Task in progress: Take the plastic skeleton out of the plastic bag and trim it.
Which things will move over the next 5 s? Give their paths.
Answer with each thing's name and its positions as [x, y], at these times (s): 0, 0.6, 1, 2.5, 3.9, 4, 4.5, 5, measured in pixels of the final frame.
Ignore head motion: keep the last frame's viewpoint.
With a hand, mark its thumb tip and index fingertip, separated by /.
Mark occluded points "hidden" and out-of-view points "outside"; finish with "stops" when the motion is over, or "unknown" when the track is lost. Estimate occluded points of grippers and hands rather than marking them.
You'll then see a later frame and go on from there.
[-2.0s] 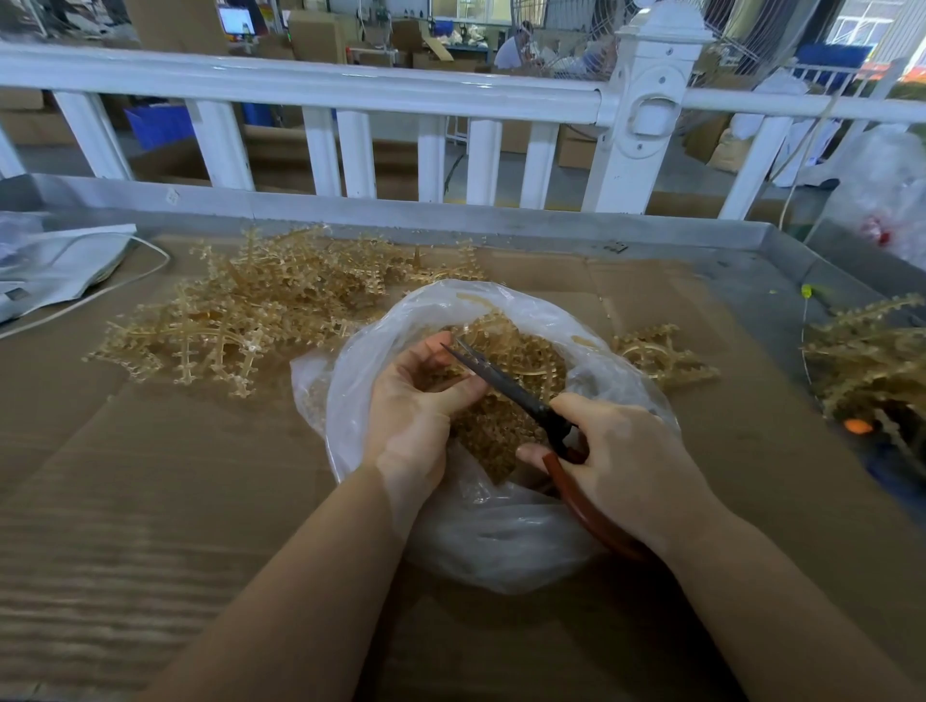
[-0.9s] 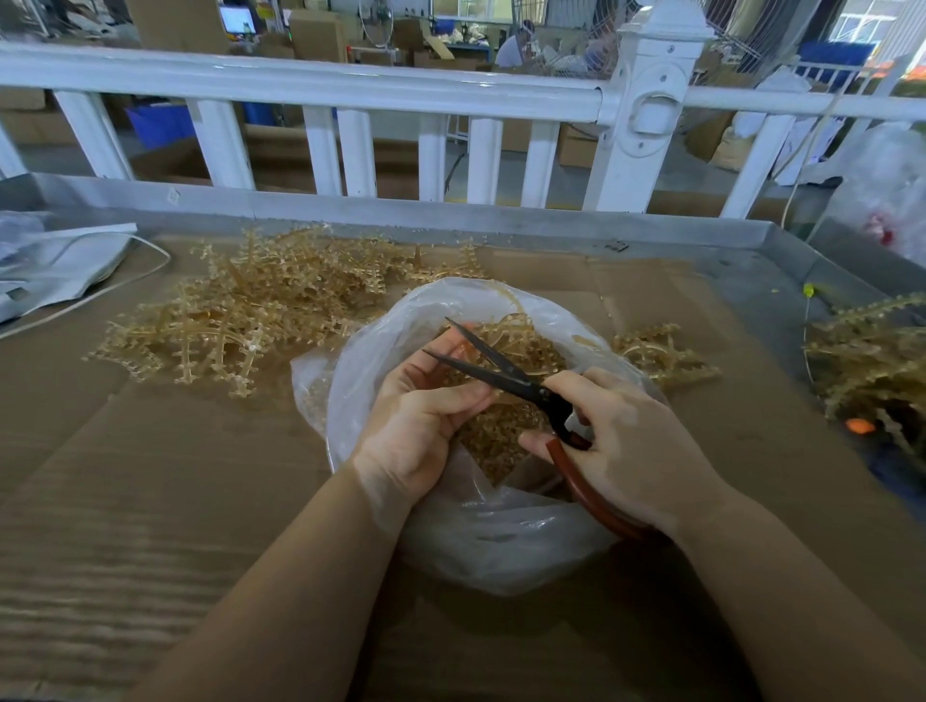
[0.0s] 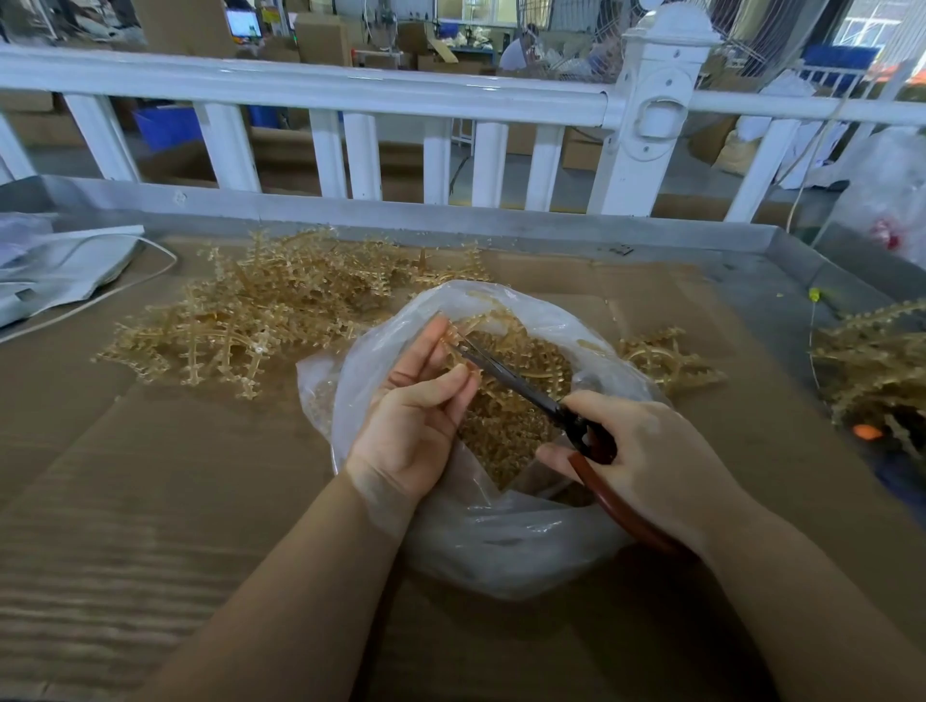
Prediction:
left hand: [466, 384]/[455, 316] [481, 386]/[455, 316] [487, 383]/[458, 315] [493, 385]/[459, 331] [468, 375]/[463, 349] [469, 375]/[466, 351] [468, 375]/[466, 351] [465, 366]/[457, 333]
right hand: [533, 447]/[556, 437] [548, 444]/[566, 432] [538, 447]/[564, 444] [558, 460]/[580, 440] [567, 473]/[584, 435] [564, 472]/[586, 440] [568, 470]/[587, 435] [544, 459]/[563, 444]

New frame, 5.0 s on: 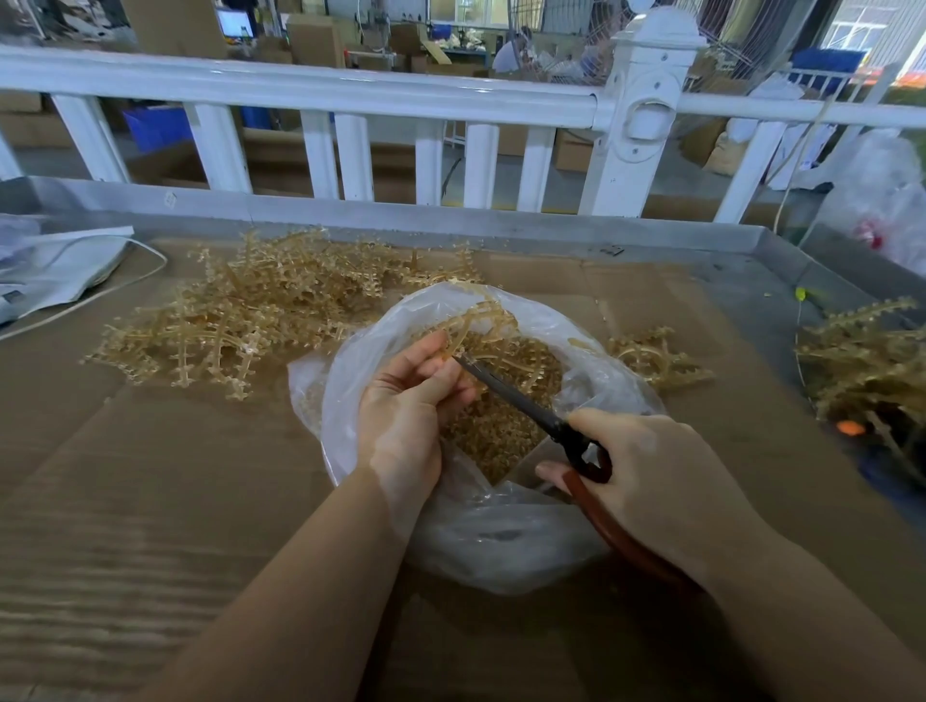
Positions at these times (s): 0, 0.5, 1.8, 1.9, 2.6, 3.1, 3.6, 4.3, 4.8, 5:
red-handled scissors: [570, 440] [567, 441] [565, 438] [566, 440] [561, 435] [569, 425] [558, 422] [555, 423] [543, 419] [542, 418]
golden plastic branch skeleton: [475, 340] [475, 340] [478, 344] [479, 344] [483, 349] [470, 349] [464, 351] stops
left hand: [456, 366]/[447, 333] [458, 364]/[448, 335] [465, 370]/[462, 354] [467, 373]/[464, 353] [475, 375]/[471, 358] [475, 374]/[436, 330] [460, 355]/[468, 354] [450, 351]/[455, 352] [457, 361]/[466, 354] [454, 362]/[461, 350]
right hand: [533, 457]/[552, 442] [524, 455]/[543, 442] [537, 461]/[560, 446] [533, 462]/[554, 447] [527, 446]/[547, 437] [520, 432]/[552, 446] [510, 428]/[539, 441] [511, 426]/[540, 445] [498, 433]/[521, 417] [498, 432]/[522, 409]

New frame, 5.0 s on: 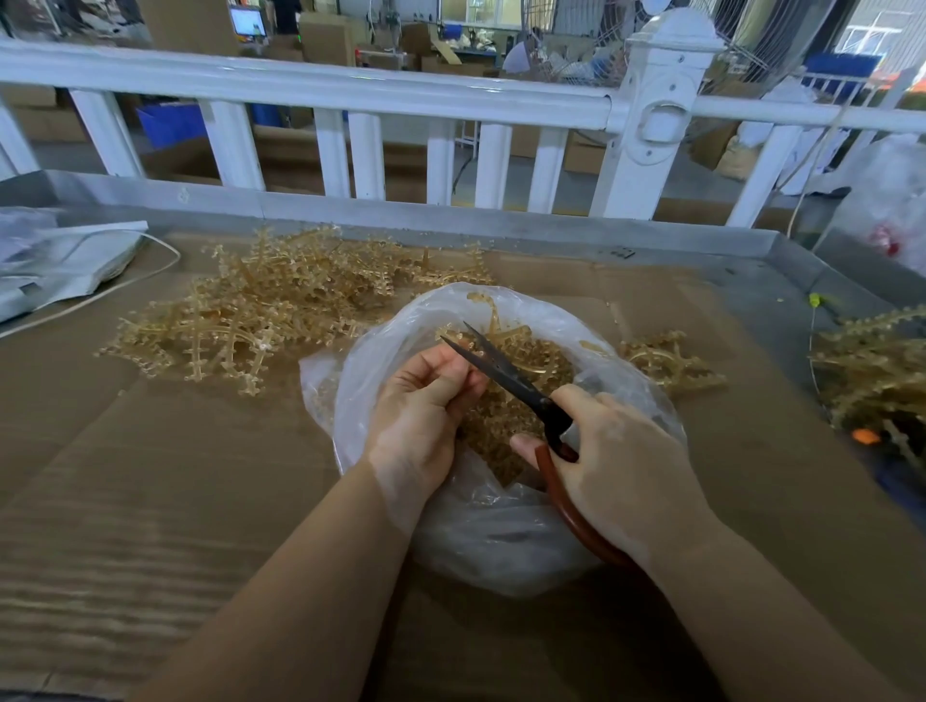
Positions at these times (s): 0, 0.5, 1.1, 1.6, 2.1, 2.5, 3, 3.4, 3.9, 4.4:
left hand: [466, 362]/[474, 350] [465, 364]/[476, 355] [465, 362]/[471, 356] [468, 362]/[473, 356] [472, 359]/[475, 353] [452, 347]/[452, 345] [465, 354]/[473, 352] [471, 363]/[482, 362] stops
right hand: [510, 433]/[533, 411] [500, 428]/[533, 413] [501, 426]/[535, 424] [503, 425]/[538, 424] [501, 428]/[534, 435] [500, 433]/[533, 439] [506, 431]/[533, 425] stops

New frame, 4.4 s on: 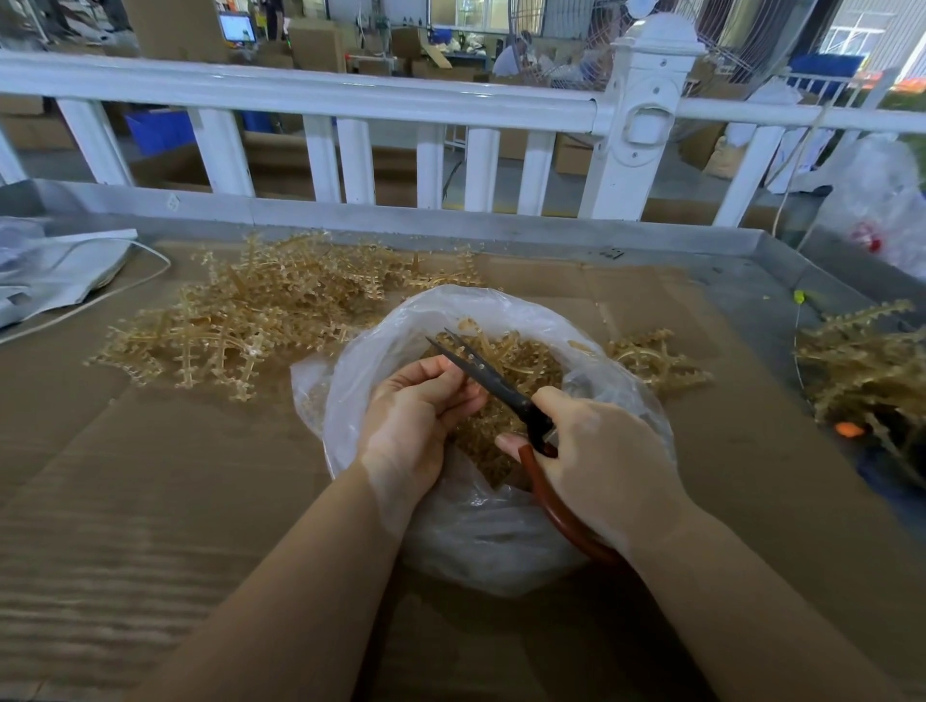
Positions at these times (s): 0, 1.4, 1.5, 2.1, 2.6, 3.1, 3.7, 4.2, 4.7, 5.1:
red-handled scissors: [535, 421] [535, 423] [535, 424] [574, 380] [535, 364] [536, 369] [570, 347] [601, 328] [578, 340] [602, 331]
golden plastic branch skeleton: [466, 356] [468, 356] [469, 357] [461, 374] [474, 374] [476, 378] [518, 374] [534, 356] [522, 360] [524, 361]
left hand: [464, 369]/[471, 366] [468, 371]/[470, 366] [467, 370]/[468, 367] [437, 368]/[448, 356] [461, 381]/[462, 353] [476, 393]/[476, 356] [487, 405]/[535, 393] [523, 379]/[509, 351] [509, 324]/[516, 318] [493, 319]/[501, 342]
right hand: [493, 427]/[523, 423] [493, 426]/[527, 428] [493, 427]/[525, 428] [526, 386]/[544, 392] [508, 381]/[513, 358] [506, 383]/[519, 348] [526, 340]/[536, 347] [545, 346]/[565, 311] [530, 365]/[540, 323] [557, 361]/[556, 317]

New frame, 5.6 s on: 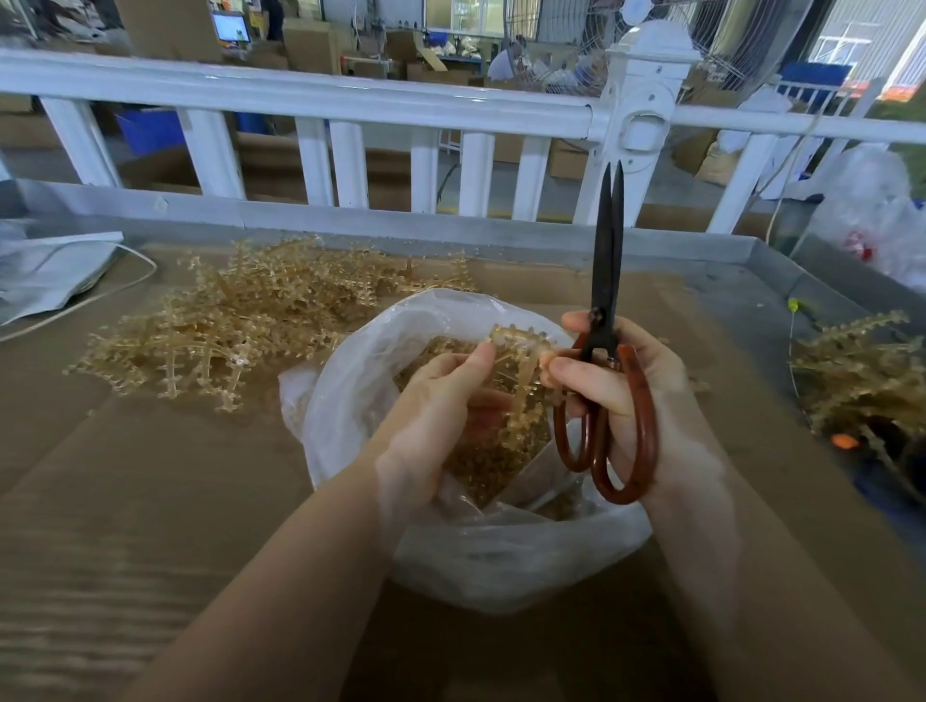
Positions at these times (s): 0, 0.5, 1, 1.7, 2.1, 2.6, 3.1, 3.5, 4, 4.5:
red-handled scissors: [600, 340] [605, 356] [602, 355] [592, 348] [604, 341] [604, 341] [619, 341] [594, 350] [586, 342] [578, 344]
golden plastic branch skeleton: [522, 369] [527, 365] [525, 371] [533, 386] [520, 380] [522, 382] [530, 371] [521, 364] [487, 364] [503, 354]
left hand: [497, 340]/[504, 363] [522, 391]/[499, 330] [514, 397]/[504, 358] [524, 431]/[527, 370] [475, 386]/[478, 356] [481, 385]/[472, 355] [503, 406]/[488, 354] [516, 363]/[533, 364] [473, 399]/[499, 363] [492, 367]/[494, 354]
right hand: [550, 365]/[556, 318] [548, 383]/[564, 337] [551, 377]/[560, 340] [534, 369]/[552, 335] [541, 361]/[560, 326] [552, 365]/[560, 323] [558, 357]/[575, 318] [530, 377]/[555, 324] [538, 360]/[543, 326] [521, 364]/[539, 334]

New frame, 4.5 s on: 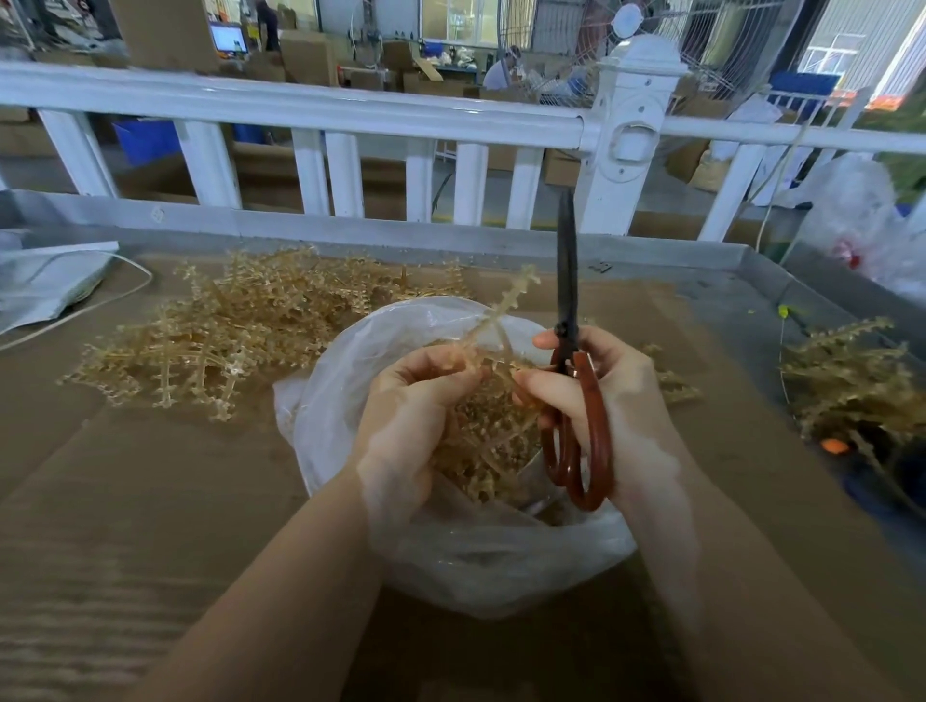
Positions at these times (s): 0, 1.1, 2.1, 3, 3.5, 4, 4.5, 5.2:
red-handled scissors: [569, 352] [585, 341] [512, 356] [535, 418] [529, 428] [528, 429] [527, 432] [571, 397]
golden plastic branch skeleton: [495, 362] [509, 353] [468, 352] [430, 352] [428, 361] [429, 363] [432, 365] [448, 360]
left hand: [484, 375]/[486, 363] [484, 337]/[499, 351] [508, 370]/[505, 369] [455, 365]/[458, 361] [455, 378]/[460, 375] [463, 382]/[477, 366] [463, 382]/[474, 368] [463, 375]/[466, 367]
right hand: [512, 372]/[530, 342] [522, 364]/[544, 327] [479, 371]/[480, 341] [495, 435]/[518, 421] [495, 437]/[515, 427] [491, 438]/[514, 429] [489, 442]/[516, 431] [527, 399]/[544, 402]

